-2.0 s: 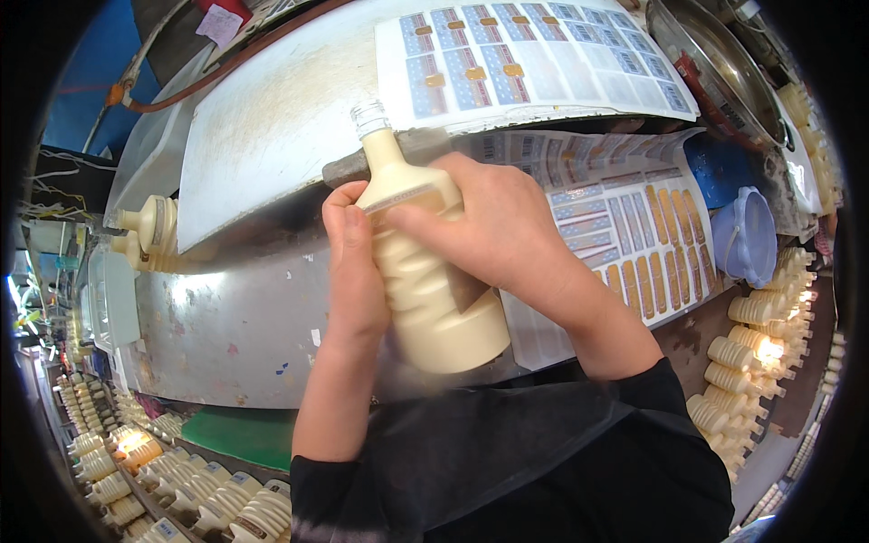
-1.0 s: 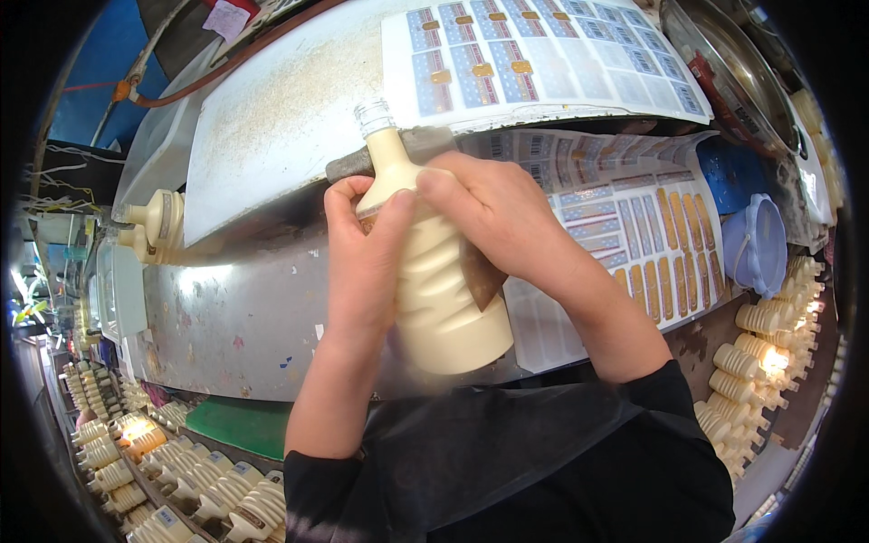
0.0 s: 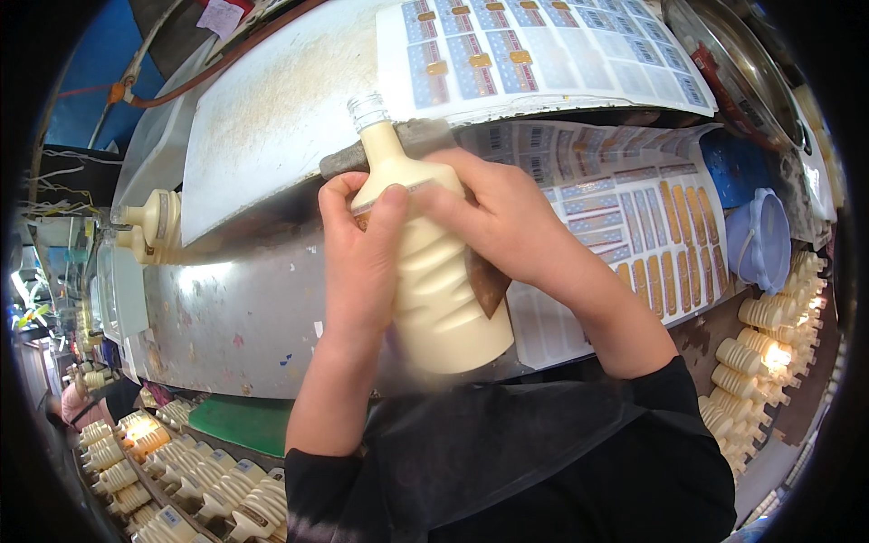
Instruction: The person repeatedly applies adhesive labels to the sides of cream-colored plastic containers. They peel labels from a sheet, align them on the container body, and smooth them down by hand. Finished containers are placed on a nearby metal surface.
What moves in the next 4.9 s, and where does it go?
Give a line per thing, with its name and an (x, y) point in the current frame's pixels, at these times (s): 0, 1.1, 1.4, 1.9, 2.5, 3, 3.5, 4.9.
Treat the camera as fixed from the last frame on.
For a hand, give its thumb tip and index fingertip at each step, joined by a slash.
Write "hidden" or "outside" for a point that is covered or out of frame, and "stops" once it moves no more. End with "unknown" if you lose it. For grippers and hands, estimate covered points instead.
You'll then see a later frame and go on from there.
cream ribbed bottle: (430, 261) (436, 253) (433, 253) (425, 211) (441, 249) (439, 251) (435, 264) (438, 243)
brown squeegee card: (487, 284) (439, 207) (400, 213) (422, 175) (445, 137) (462, 132) (544, 237) (464, 130)
left hand: (393, 184)/(369, 178) (356, 205)/(380, 172) (340, 212)/(386, 174) (328, 215)/(385, 171) (372, 190)/(397, 174) (359, 190)/(396, 171) (337, 223)/(382, 180) (374, 208)/(391, 175)
right hand: (427, 184)/(427, 181) (461, 242)/(432, 223) (444, 224)/(405, 212) (399, 291)/(366, 271) (457, 128)/(457, 90) (472, 123)/(476, 91) (504, 158)/(467, 161) (472, 128)/(475, 77)

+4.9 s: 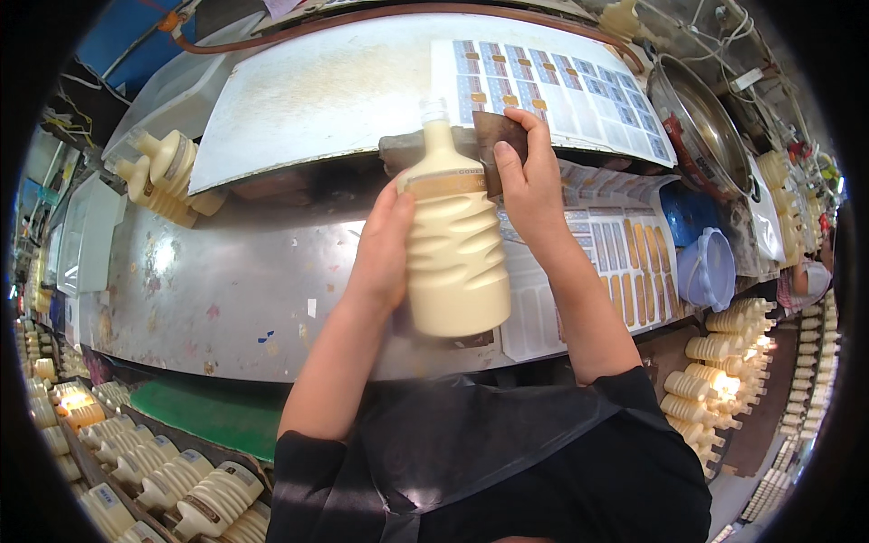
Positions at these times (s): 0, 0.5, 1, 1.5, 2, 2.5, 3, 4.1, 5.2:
brown squeegee card: (493, 147) (420, 123) (421, 120) (493, 143) (534, 181) (559, 232) hidden (514, 358) (515, 363)
striped label with gold shield: (539, 105) (539, 105) (539, 105) (539, 105) (534, 106) (529, 152) (455, 292) stops
left hand: (408, 192)/(421, 172) (472, 234)/(420, 186) (472, 233)/(419, 186) (438, 244)/(401, 179) (453, 284)/(392, 217) (455, 319)/(393, 249) (445, 301)/(398, 246) (429, 293)/(396, 248) (425, 301)/(397, 249)
right hand: (502, 145)/(509, 110) (435, 127)/(437, 107) (435, 125)/(435, 104) (497, 151)/(512, 116) (537, 125)/(534, 119) (539, 171)/(532, 164) (507, 320)/(485, 316) (481, 296)/(476, 270) (480, 298)/(484, 261)

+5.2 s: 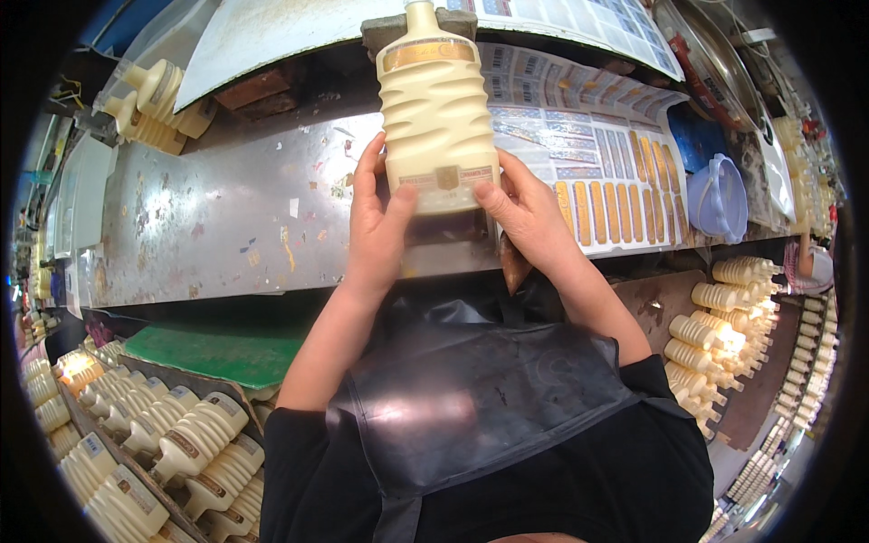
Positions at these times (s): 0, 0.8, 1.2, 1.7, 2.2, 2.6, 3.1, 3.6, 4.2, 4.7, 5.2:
brown squeegee card: (513, 263) (530, 251) (531, 248) (510, 260) (512, 258) (512, 259) (513, 258) (504, 242) (531, 256) (508, 261) (518, 256)
striped label with gold shield: (447, 178) (458, 177) (475, 171) (445, 180) (448, 178) (449, 178) (450, 179) (447, 178) (439, 179) stops
left hand: (411, 185)/(382, 136) (448, 216)/(389, 152) (448, 210)/(394, 155) (424, 187)/(385, 156) (428, 179)/(388, 156) (427, 178)/(389, 156) unknown
right hand: (472, 183)/(478, 154) (506, 163)/(486, 160) (508, 164)/(487, 157) (469, 181)/(485, 149) (469, 179)/(483, 152) (470, 179)/(484, 152) (471, 178)/(483, 153) (459, 163)/(494, 144) (490, 177)/(478, 156) (475, 173)/(469, 153) (486, 170)/(471, 156)

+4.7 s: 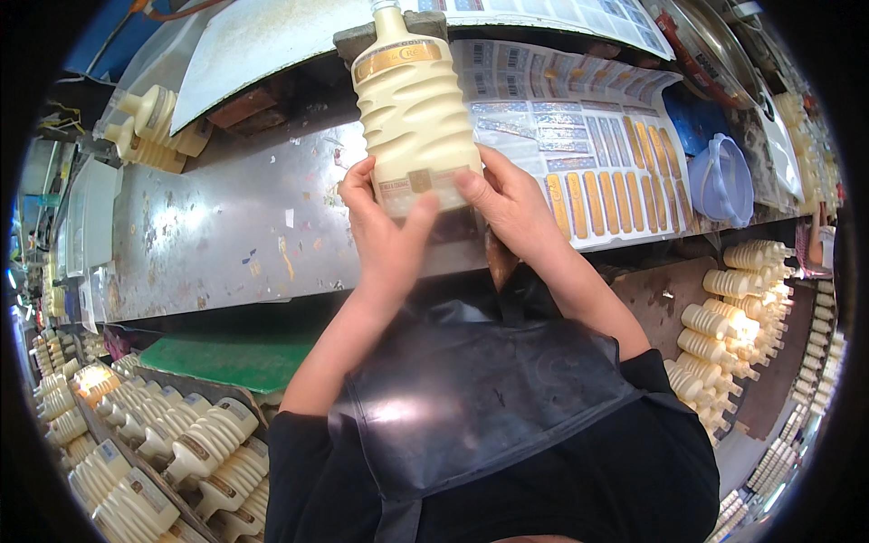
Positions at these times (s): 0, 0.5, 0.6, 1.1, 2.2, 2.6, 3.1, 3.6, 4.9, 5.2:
brown squeegee card: (500, 259) (509, 253) (506, 257) (500, 292) (501, 295) (514, 285) (523, 275) (508, 255) (527, 237) (532, 237)
striped label with gold shield: (420, 181) (420, 180) (419, 180) (415, 182) (411, 182) (440, 177) (443, 175) (439, 174) (454, 171) (473, 167)
left hand: (431, 194)/(368, 159) (431, 192)/(367, 160) (432, 194)/(367, 160) (425, 210)/(357, 159) (419, 206)/(363, 154) (431, 208)/(368, 158) (426, 211)/(371, 158) (393, 183)/(373, 152) (431, 215)/(379, 160) (441, 208)/(383, 155)
right hand: (458, 173)/(455, 152) (470, 169)/(457, 156) (473, 170)/(456, 154) (490, 215)/(483, 164) (498, 224)/(485, 181) (497, 219)/(480, 184) (499, 199)/(491, 166) (457, 174)/(455, 160) (503, 152)/(472, 157) (518, 146)/(473, 161)

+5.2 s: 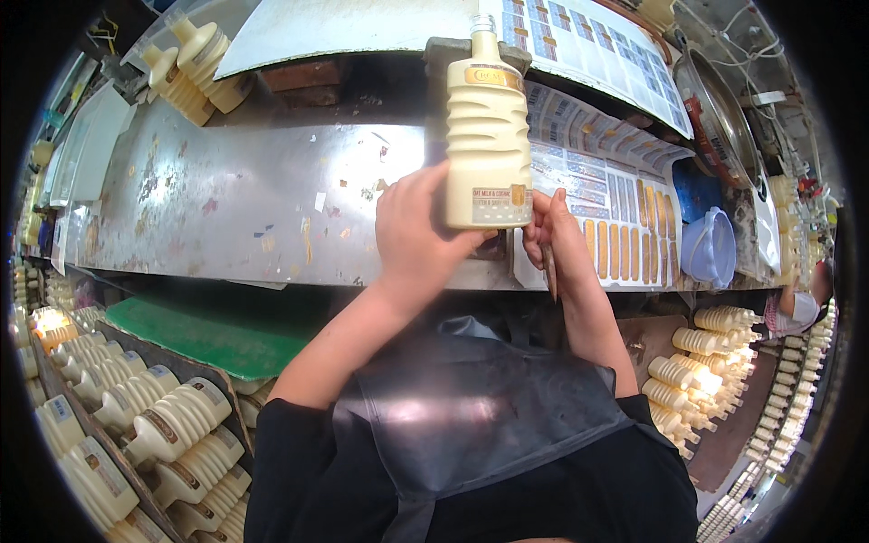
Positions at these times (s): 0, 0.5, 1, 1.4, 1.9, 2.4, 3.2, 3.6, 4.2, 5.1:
brown squeegee card: (550, 269) (553, 281) (538, 300) (538, 290) (530, 284) (539, 278) (542, 250) (520, 169) (513, 208) (531, 241)
striped label with gold shield: (516, 195) (488, 194) (453, 194) (473, 197) (478, 198) (478, 198) (478, 200) (481, 199) (475, 198) (471, 200)
left hand: (481, 225)/(447, 163) (467, 227)/(432, 168) (445, 223)/(415, 165) (448, 218)/(418, 163) (454, 196)/(426, 165) (456, 195)/(420, 160) (479, 212)/(422, 159) (471, 213)/(424, 160) (453, 192)/(418, 154) (439, 183)/(423, 154)
right hand: (557, 186)/(508, 190) (553, 199)/(518, 187) (525, 232)/(507, 182) (521, 206)/(506, 181) (505, 201)/(493, 194) (512, 198)/(504, 189) (533, 172)/(525, 166) (523, 196)/(523, 174) (526, 213)/(538, 183) (527, 187)/(518, 180)

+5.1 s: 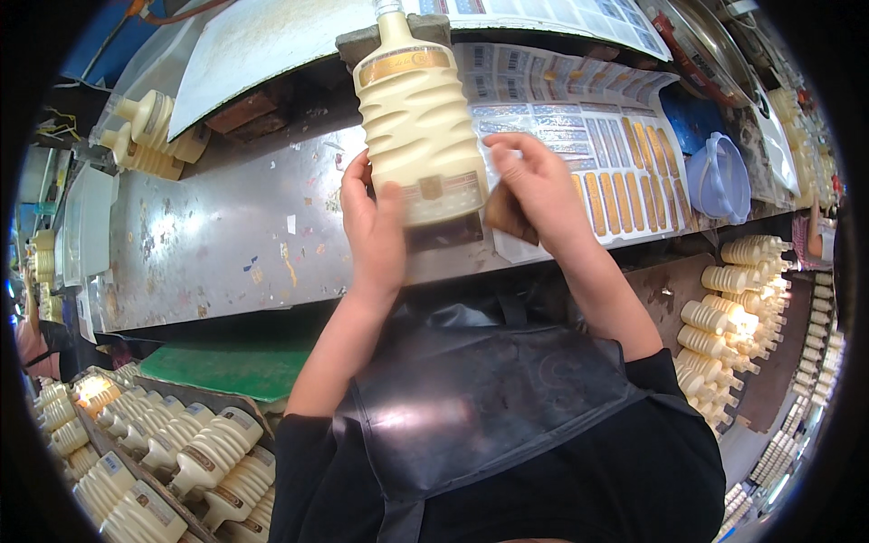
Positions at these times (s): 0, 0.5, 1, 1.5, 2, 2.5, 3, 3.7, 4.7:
brown squeegee card: (508, 214) (499, 247) (489, 235) (498, 162) (439, 229) (437, 193) (442, 198) (478, 213) (488, 206)
striped label with gold shield: (430, 187) (434, 193) (429, 191) (431, 184) (469, 174) (469, 168) (455, 175) (439, 184) (418, 191)
left hand: (387, 181)/(372, 153) (392, 196)/(375, 163) (386, 197)/(379, 160) (430, 213)/(385, 162) (443, 209)/(388, 159) (434, 207)/(387, 161) (431, 212)/(384, 163) (401, 191)/(369, 161) (423, 218)/(360, 162)
right hand: (487, 158)/(481, 151) (466, 182)/(462, 162) (463, 177)/(454, 162) (501, 161)/(500, 140) (478, 229)/(459, 226) (462, 242)/(435, 215) (465, 214)/(458, 182) (491, 193)/(498, 173) (498, 189)/(502, 168)

